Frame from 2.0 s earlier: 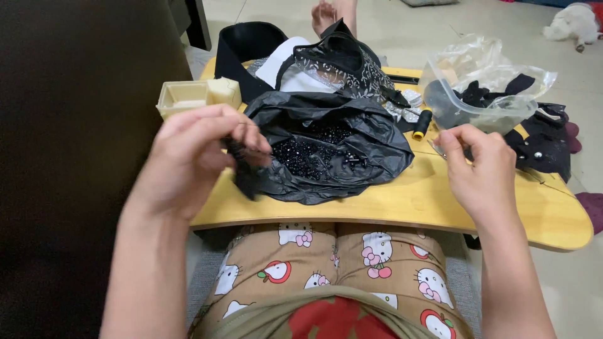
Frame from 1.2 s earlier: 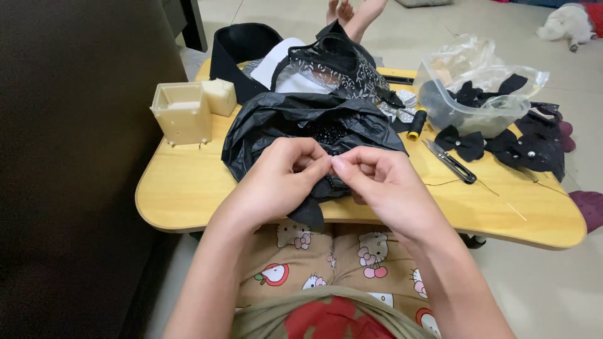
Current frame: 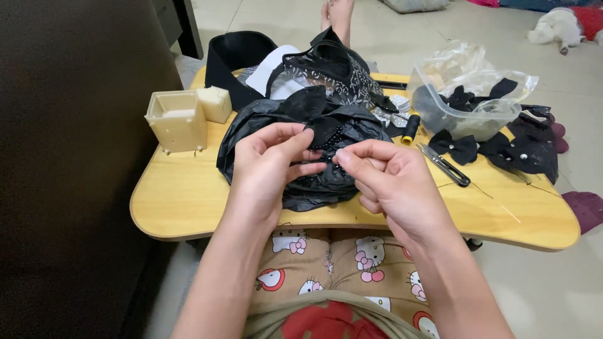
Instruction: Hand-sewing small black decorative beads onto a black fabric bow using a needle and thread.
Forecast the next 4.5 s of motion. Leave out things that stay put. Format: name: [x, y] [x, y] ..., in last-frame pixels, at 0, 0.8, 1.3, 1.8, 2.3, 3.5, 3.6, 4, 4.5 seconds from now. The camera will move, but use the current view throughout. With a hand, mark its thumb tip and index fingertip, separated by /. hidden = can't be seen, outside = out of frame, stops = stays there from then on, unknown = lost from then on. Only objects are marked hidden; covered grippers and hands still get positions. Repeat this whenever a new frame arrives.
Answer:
black fabric bow with beaded edge: [313, 117] [331, 184] [339, 177] [347, 182] [350, 183] [320, 177] [301, 174] [235, 165] [185, 157]
sewing needle with black thread: [332, 158] [347, 158] [347, 157] [351, 157] [351, 157] [381, 143] [396, 133] [463, 108] [485, 107]
left hand: [308, 132]/[310, 133] [329, 172]/[335, 160] [331, 163]/[336, 153] [339, 168]/[343, 159] [344, 172]/[344, 160] [317, 157]/[318, 157] [295, 152]/[297, 151] [222, 150]/[222, 144] [168, 141]/[164, 136]
right hand: [340, 157]/[337, 159] [354, 162]/[352, 155] [355, 162]/[357, 152] [356, 164]/[361, 153] [356, 163]/[363, 155] [392, 142]/[385, 152] [405, 131]/[402, 159] [470, 108]/[471, 128] [489, 107]/[483, 118]

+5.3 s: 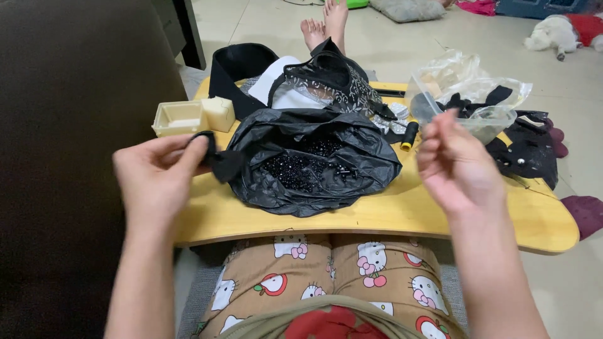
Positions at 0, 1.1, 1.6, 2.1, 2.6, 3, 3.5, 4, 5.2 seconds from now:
black fabric bow with beaded edge: [217, 157] [297, 162] [299, 162] [301, 162] [302, 162] [302, 163] [301, 163] [306, 174] [226, 184]
sewing needle with black thread: [452, 112] [298, 140] [300, 141] [302, 140] [304, 140] [306, 142] [302, 142] [314, 156] [442, 128]
left hand: [202, 146]/[196, 135] [290, 144]/[288, 135] [291, 144]/[291, 136] [293, 144]/[293, 136] [294, 144]/[294, 135] [297, 145]/[297, 139] [294, 146]/[296, 138] [308, 166]/[308, 153] [212, 164]/[221, 159]
right hand: [450, 114]/[443, 121] [311, 149]/[300, 160] [314, 147]/[304, 160] [317, 145]/[307, 158] [317, 145]/[307, 158] [317, 145]/[308, 158] [311, 146]/[298, 159] [336, 132]/[329, 146] [448, 129]/[440, 138]

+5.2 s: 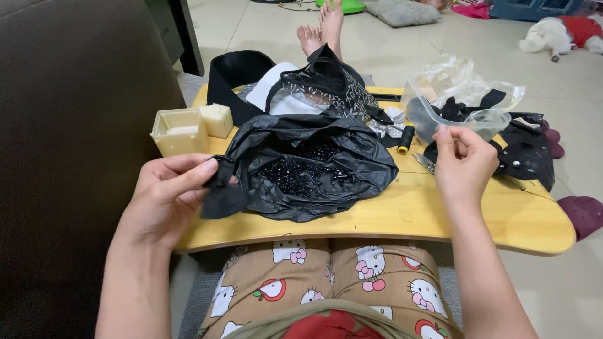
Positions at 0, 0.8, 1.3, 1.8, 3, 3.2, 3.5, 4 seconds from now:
black fabric bow with beaded edge: [224, 186] [227, 155] [283, 170] [308, 173] [308, 164] [307, 165] [308, 165] [312, 168]
sewing needle with black thread: [438, 128] [440, 136] [341, 143] [320, 161] [343, 168] [343, 169] [342, 170] [345, 178]
left hand: [210, 167]/[220, 162] [224, 139]/[225, 131] [306, 173]/[295, 157] [320, 185]/[320, 182] [330, 161]/[327, 176] [329, 162]/[326, 177] [330, 163]/[326, 177] [336, 165]/[334, 179]
right hand: [444, 129]/[437, 139] [447, 138]/[446, 148] [345, 142]/[344, 146] [327, 162]/[326, 166] [346, 163]/[343, 163] [346, 162]/[342, 164] [345, 163]/[343, 165] [342, 168]/[343, 171]

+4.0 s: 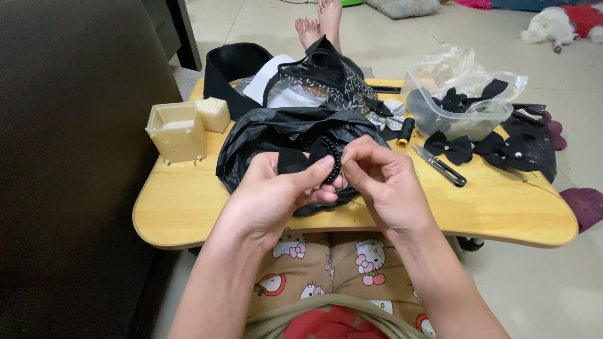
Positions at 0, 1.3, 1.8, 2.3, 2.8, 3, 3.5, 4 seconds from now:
black fabric bow with beaded edge: [308, 161] [294, 157] [284, 163] [163, 165] [210, 152] [249, 163] [273, 169] [275, 169]
sewing needle with black thread: [342, 171] [325, 161] [373, 123] [474, 101] [419, 134] [411, 135] [310, 166] [310, 169]
left hand: [332, 158]/[331, 172] [316, 152]/[314, 166] [295, 167]/[294, 170] [174, 171]/[159, 168] [205, 141]/[218, 135] [266, 159]/[268, 159] [291, 170]/[299, 174] [293, 171]/[297, 175]
right hand: [338, 161]/[340, 165] [321, 164]/[327, 144] [380, 127]/[376, 121] [482, 99]/[474, 106] [423, 132]/[420, 139] [415, 136]/[411, 133] [326, 161]/[320, 159] [327, 165]/[320, 162]

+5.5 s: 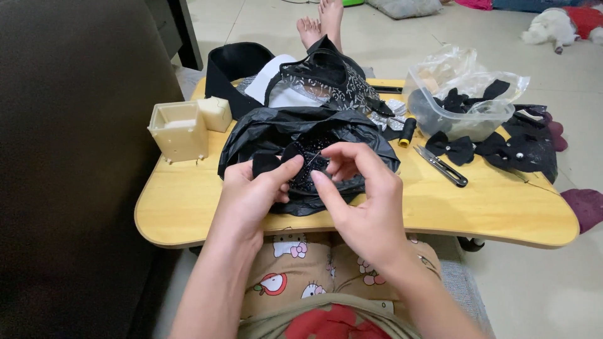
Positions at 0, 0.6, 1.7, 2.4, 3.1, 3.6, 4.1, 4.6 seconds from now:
black fabric bow with beaded edge: [280, 163] [309, 184] [332, 189] [338, 192] [340, 192] [257, 176] [303, 190] [301, 199]
sewing needle with black thread: [314, 160] [304, 148] [321, 159] [324, 157] [339, 167] [492, 137] [300, 156] [316, 157]
left hand: [294, 163]/[290, 172] [313, 160]/[300, 156] [322, 161]/[307, 158] [330, 169]/[305, 156] [327, 169]/[303, 155] [242, 154]/[221, 142] [298, 166]/[273, 144] [296, 176]/[277, 154]
right hand: [321, 179]/[324, 156] [320, 168]/[319, 167] [334, 173]/[337, 165] [342, 169]/[342, 171] [349, 168]/[348, 175] [493, 143]/[495, 146] [309, 166]/[311, 171] [337, 165]/[347, 176]

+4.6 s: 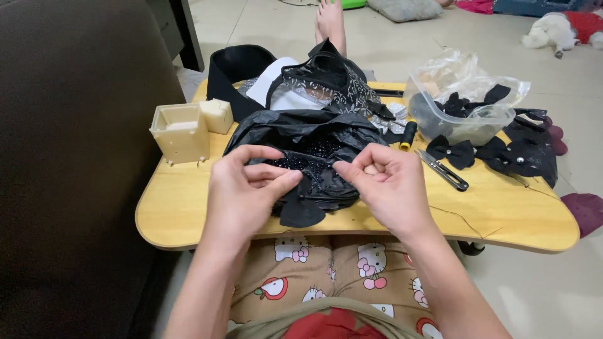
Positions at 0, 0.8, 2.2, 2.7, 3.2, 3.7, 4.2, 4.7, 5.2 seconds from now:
black fabric bow with beaded edge: [301, 201] [325, 187] [244, 195] [191, 191] [180, 200] [179, 203] [180, 200] [167, 200] [167, 200]
sewing needle with black thread: [316, 159] [327, 163] [408, 156] [435, 150] [437, 152] [439, 156] [460, 148] [294, 162] [343, 147]
left hand: [296, 178]/[277, 156] [327, 187]/[299, 160] [240, 175]/[238, 171] [180, 173]/[178, 169] [168, 179]/[160, 184] [167, 183]/[160, 188] [173, 180]/[163, 181] [255, 182]/[255, 162] [253, 184]/[249, 155]
right hand: [337, 167]/[347, 178] [334, 170]/[330, 172] [415, 161]/[430, 189] [440, 150]/[436, 178] [447, 155]/[436, 162] [448, 156]/[442, 164] [468, 143]/[466, 159] [287, 134]/[287, 151] [337, 120]/[334, 131]

